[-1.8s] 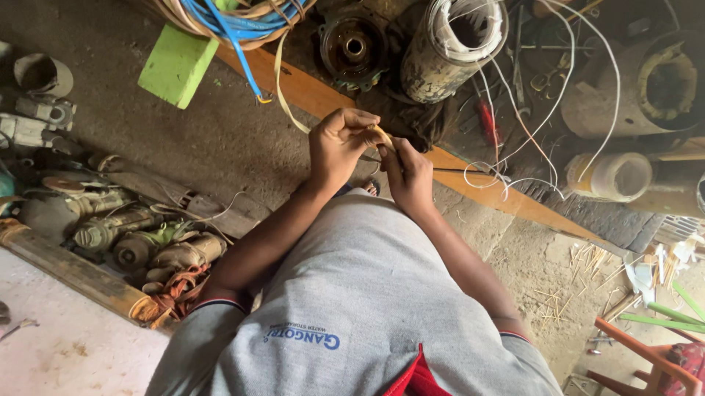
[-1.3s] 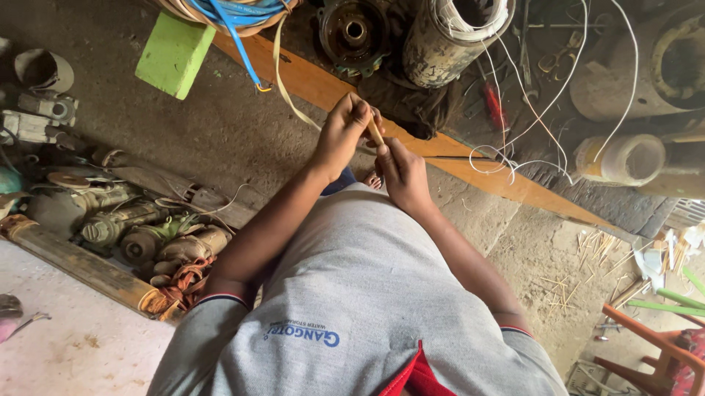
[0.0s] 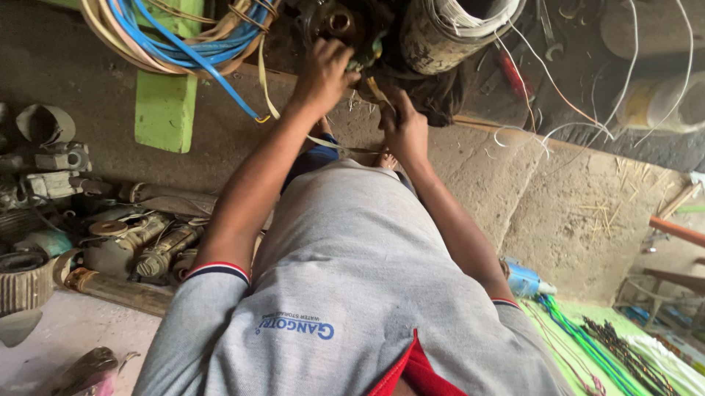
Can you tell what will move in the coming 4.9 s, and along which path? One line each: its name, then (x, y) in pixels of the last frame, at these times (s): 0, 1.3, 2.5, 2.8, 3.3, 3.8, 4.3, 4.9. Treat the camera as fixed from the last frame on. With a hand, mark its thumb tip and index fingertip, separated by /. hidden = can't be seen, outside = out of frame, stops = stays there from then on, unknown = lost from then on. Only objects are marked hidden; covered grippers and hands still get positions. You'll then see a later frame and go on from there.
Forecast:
flat beige cable: (380, 95) (379, 95) (382, 90) (381, 93) (382, 100) (409, 105) (414, 105) (367, 108)
round dark metal motor end cover: (342, 26) (349, 48) (369, 58) (370, 60) (360, 53) (357, 48) (360, 28) (360, 28)
left hand: (359, 72)/(352, 49) (368, 89)/(365, 64) (366, 84)/(368, 62) (358, 87)/(365, 69) (361, 89)/(360, 68) (369, 94)/(356, 63) (360, 76)/(360, 52) (361, 126)/(360, 133)
right hand: (384, 103)/(385, 86) (384, 97)/(386, 89) (383, 88)/(384, 83) (383, 91)/(381, 84) (381, 101)/(388, 89) (407, 113)/(413, 98) (417, 108)/(414, 98) (532, 81)/(535, 64)

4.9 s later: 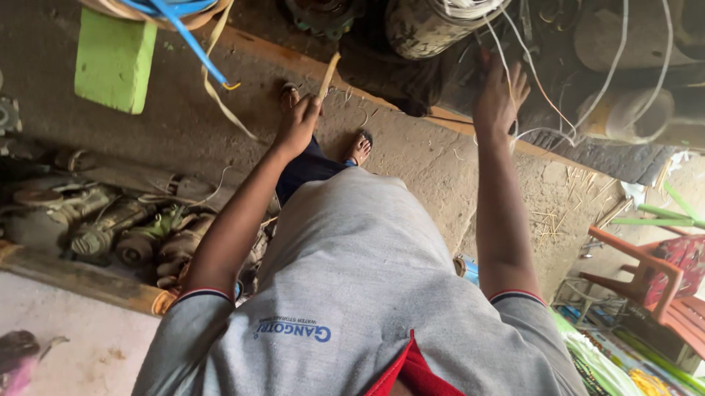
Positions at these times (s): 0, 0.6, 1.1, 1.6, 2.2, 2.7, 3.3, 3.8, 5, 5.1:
flat beige cable: (326, 81) (335, 83) (331, 88) (331, 81) (331, 99) (357, 92) (364, 74) (378, 41) (369, 30) (366, 22)
round dark metal motor end cover: (324, 11) (324, 11) (324, 11) (324, 11) (324, 11) (324, 11) (324, 11) (324, 11) outside outside
red-handled knife: (486, 59) (429, 146) (355, 57) (359, 36) (432, 131) (443, 89) (458, 81) stops
left hand: (319, 100)/(318, 109) (322, 101)/(325, 117) (320, 102)/(322, 121) (316, 101)/(321, 117) (322, 116)/(332, 113) (362, 104)/(365, 88) (356, 53)/(368, 63) (365, 18)/(371, 27) (344, 26)/outside (349, 27)/outside
right hand: (493, 70)/(497, 53) (415, 136)/(413, 130) (353, 59)/(347, 47) (361, 44)/(367, 29) (419, 137)/(420, 132) (401, 113)/(403, 95) (376, 92)/(372, 84) (389, 63)/(390, 56) (376, 48)/(381, 27) (374, 41)/(379, 21)

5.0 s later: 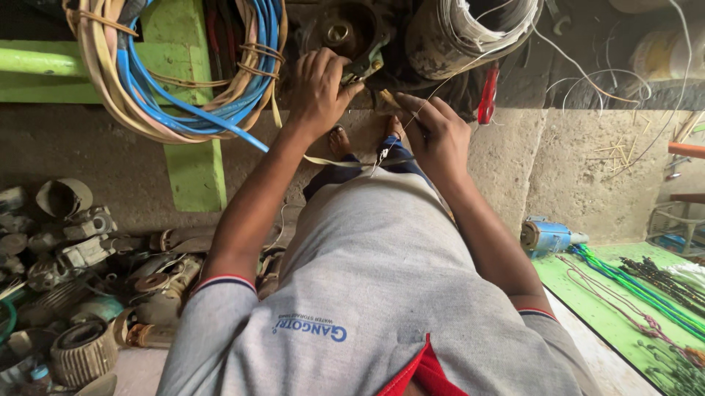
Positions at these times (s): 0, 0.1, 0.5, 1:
flat beige cable: (391, 100) (388, 97) (376, 95) (370, 96)
round dark metal motor end cover: (343, 36) (347, 48) (349, 55) (350, 57)
left hand: (363, 88)/(345, 63) (368, 90)/(347, 66) (375, 99)/(356, 76) (376, 103)/(355, 78)
right hand: (402, 113)/(401, 94) (399, 110)/(399, 92) (384, 104)/(386, 90) (373, 110)/(374, 94)

